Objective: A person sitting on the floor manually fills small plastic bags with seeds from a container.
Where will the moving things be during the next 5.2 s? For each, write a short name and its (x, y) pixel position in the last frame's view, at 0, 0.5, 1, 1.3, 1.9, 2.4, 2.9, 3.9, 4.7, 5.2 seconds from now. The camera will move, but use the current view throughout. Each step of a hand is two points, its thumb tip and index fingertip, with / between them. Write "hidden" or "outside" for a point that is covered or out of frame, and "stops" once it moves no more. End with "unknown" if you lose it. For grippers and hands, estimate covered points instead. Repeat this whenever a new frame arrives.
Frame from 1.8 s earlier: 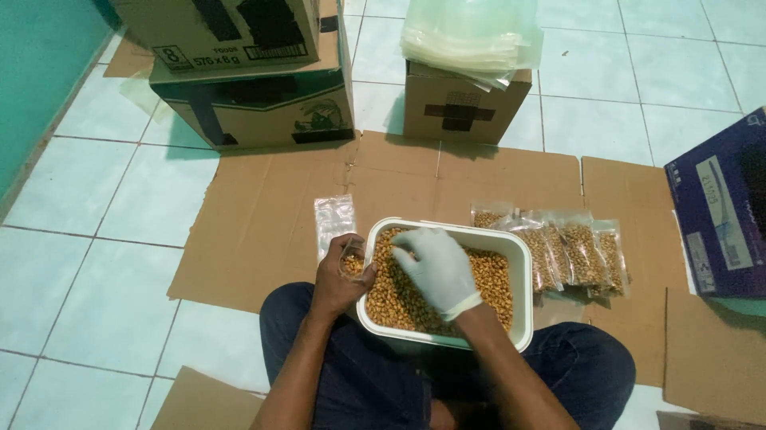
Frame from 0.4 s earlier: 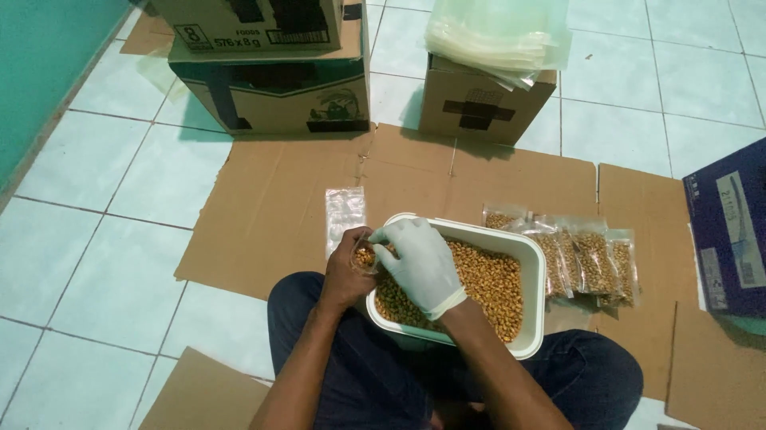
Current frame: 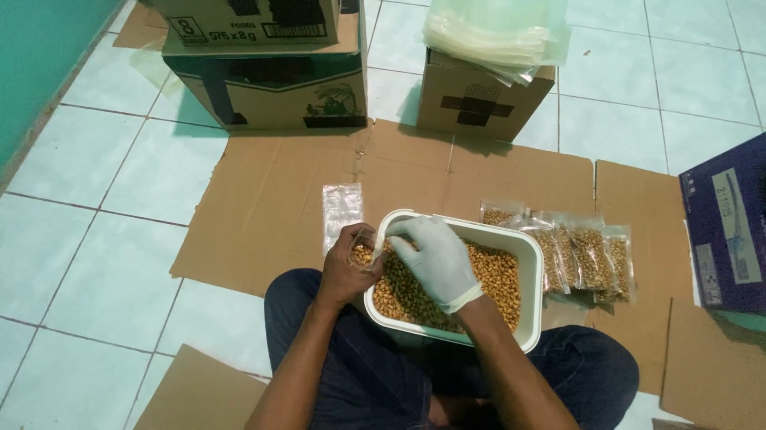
right hand: (391, 239)/(391, 233) (433, 265)/(434, 258) (436, 256)/(436, 253) (411, 242)/(407, 235) (396, 233)/(390, 225) (445, 272)/(443, 263) (442, 253)/(441, 247) (459, 248)/(457, 237) (457, 268)/(457, 266) (405, 244)/(402, 233)

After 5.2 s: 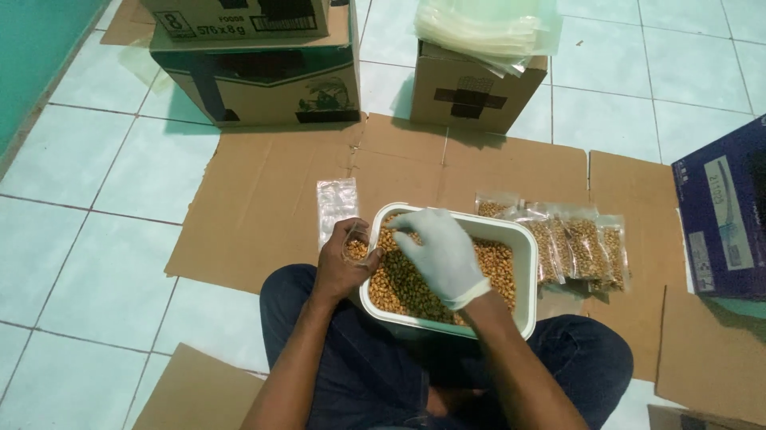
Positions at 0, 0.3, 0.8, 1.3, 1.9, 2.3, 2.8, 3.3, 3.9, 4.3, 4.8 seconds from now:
small clear plastic bag filled with seeds: (357, 248) (355, 247) (354, 247) (360, 245) (357, 246) (358, 246) (322, 239) (362, 246) (438, 235) (448, 237) (459, 245)
left hand: (380, 251)/(364, 226) (378, 259)/(364, 223) (379, 249)/(363, 225) (384, 260)/(370, 225) (385, 256)/(367, 228) (382, 262)/(367, 227) (312, 212)/(305, 182) (334, 215)/(370, 178) (436, 210)/(432, 176) (450, 199)/(455, 190) (463, 207)/(465, 215)
right hand: (398, 235)/(394, 225) (364, 245)/(365, 236) (442, 249)/(441, 237) (445, 256)/(443, 251) (404, 240)/(401, 229) (374, 239)/(370, 231) (454, 249)/(446, 235) (425, 266)/(433, 232) (427, 260)/(447, 235) (443, 252)/(466, 226) (475, 219)/(477, 216)

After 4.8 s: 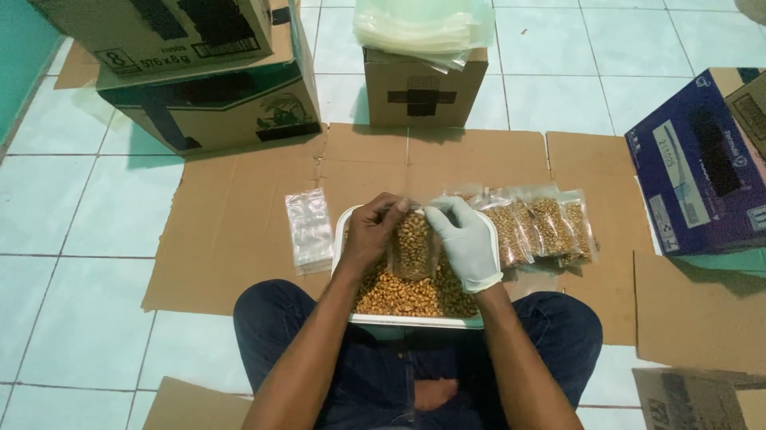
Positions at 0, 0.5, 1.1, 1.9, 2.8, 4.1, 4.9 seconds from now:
left hand: (408, 204)/(412, 211) (412, 208)/(411, 208) (416, 203)/(415, 206) (409, 201)/(411, 210) (399, 218)/(404, 213) (400, 209)/(406, 213) (397, 197)/(398, 218)
right hand: (423, 214)/(426, 210) (422, 212)/(426, 213) (415, 210)/(421, 209) (417, 208)/(419, 203) (411, 217)/(413, 211) (438, 209)/(432, 209) (390, 258)/(447, 203)

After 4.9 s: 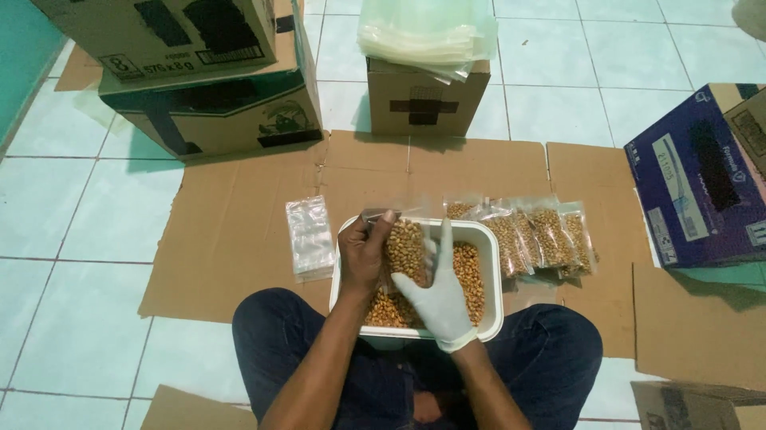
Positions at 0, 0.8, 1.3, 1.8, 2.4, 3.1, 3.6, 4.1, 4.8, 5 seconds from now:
small clear plastic bag filled with seeds: (406, 248) (407, 247) (426, 240) (544, 204) (528, 219) (527, 222) (527, 225) stops
left hand: (399, 211)/(399, 232) (378, 206)/(387, 242) (370, 217)/(377, 202) (375, 227)/(377, 210) (375, 228)/(379, 215) stops
right hand: (390, 271)/(447, 217) (387, 277)/(447, 221) (414, 270)/(448, 217) (525, 223)/(565, 181) (514, 243)/(541, 207) (522, 241)/(540, 216) (523, 236)/(542, 211) (490, 211)/(491, 189) (406, 239)/(402, 216) (405, 241)/(403, 218)

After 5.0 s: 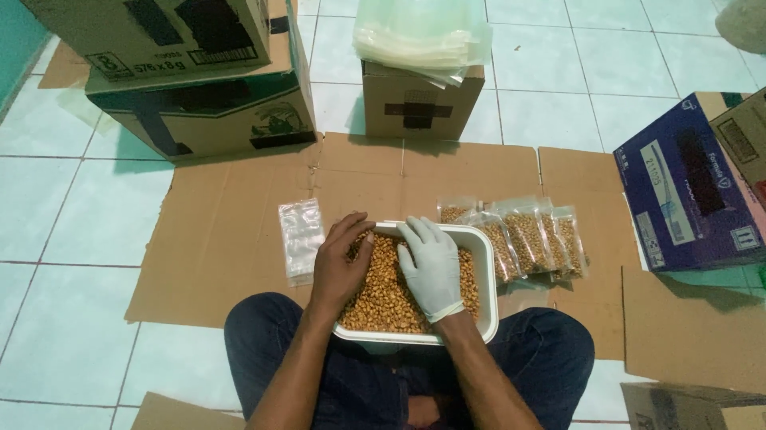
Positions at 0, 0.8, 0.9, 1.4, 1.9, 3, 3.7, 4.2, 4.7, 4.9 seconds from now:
small empty clear plastic bag: (302, 240) (302, 240) (302, 240) (302, 240) (302, 240) (299, 232) (297, 227) (358, 240) (386, 255) (388, 259)
left hand: (370, 237)/(376, 225) (368, 235)/(374, 222) (368, 235)/(373, 223) (345, 231)/(351, 216) (286, 213)/(289, 202) (317, 243)/(278, 212) (301, 216)/(267, 168) (349, 260)/(367, 196) (374, 282)/(406, 225) (399, 285)/(404, 211)
right hand: (400, 247)/(398, 223) (399, 250)/(397, 229) (398, 250)/(396, 230) (398, 251)/(394, 230) (397, 252)/(393, 232) (397, 246)/(392, 228) (399, 248)/(394, 228) (402, 248)/(400, 226) (403, 253)/(400, 250) (403, 251)/(399, 249)

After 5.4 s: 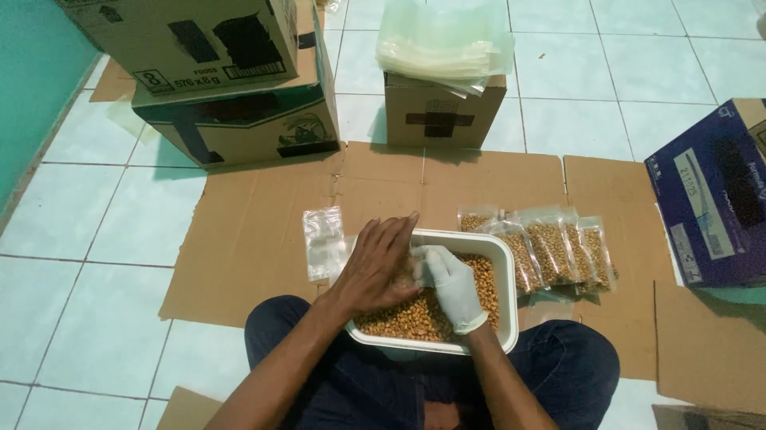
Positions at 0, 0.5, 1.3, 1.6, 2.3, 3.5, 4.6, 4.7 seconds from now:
small empty clear plastic bag: (410, 268) (408, 269) (406, 270) (402, 264) (394, 271) (385, 269) (405, 256) (402, 255)
left hand: (416, 292)/(417, 216) (412, 299)/(413, 223) (407, 299)/(415, 231) (401, 290)/(409, 226) (397, 297)/(409, 219) (375, 297)/(383, 244) (403, 282)/(412, 235) (396, 279)/(405, 232)
right hand: (426, 253)/(414, 252) (424, 254)/(413, 254) (418, 257)/(408, 254) (427, 257)/(424, 247) (402, 278)/(393, 268) (422, 279)/(411, 254) (436, 257)/(422, 243) (453, 247)/(433, 239)

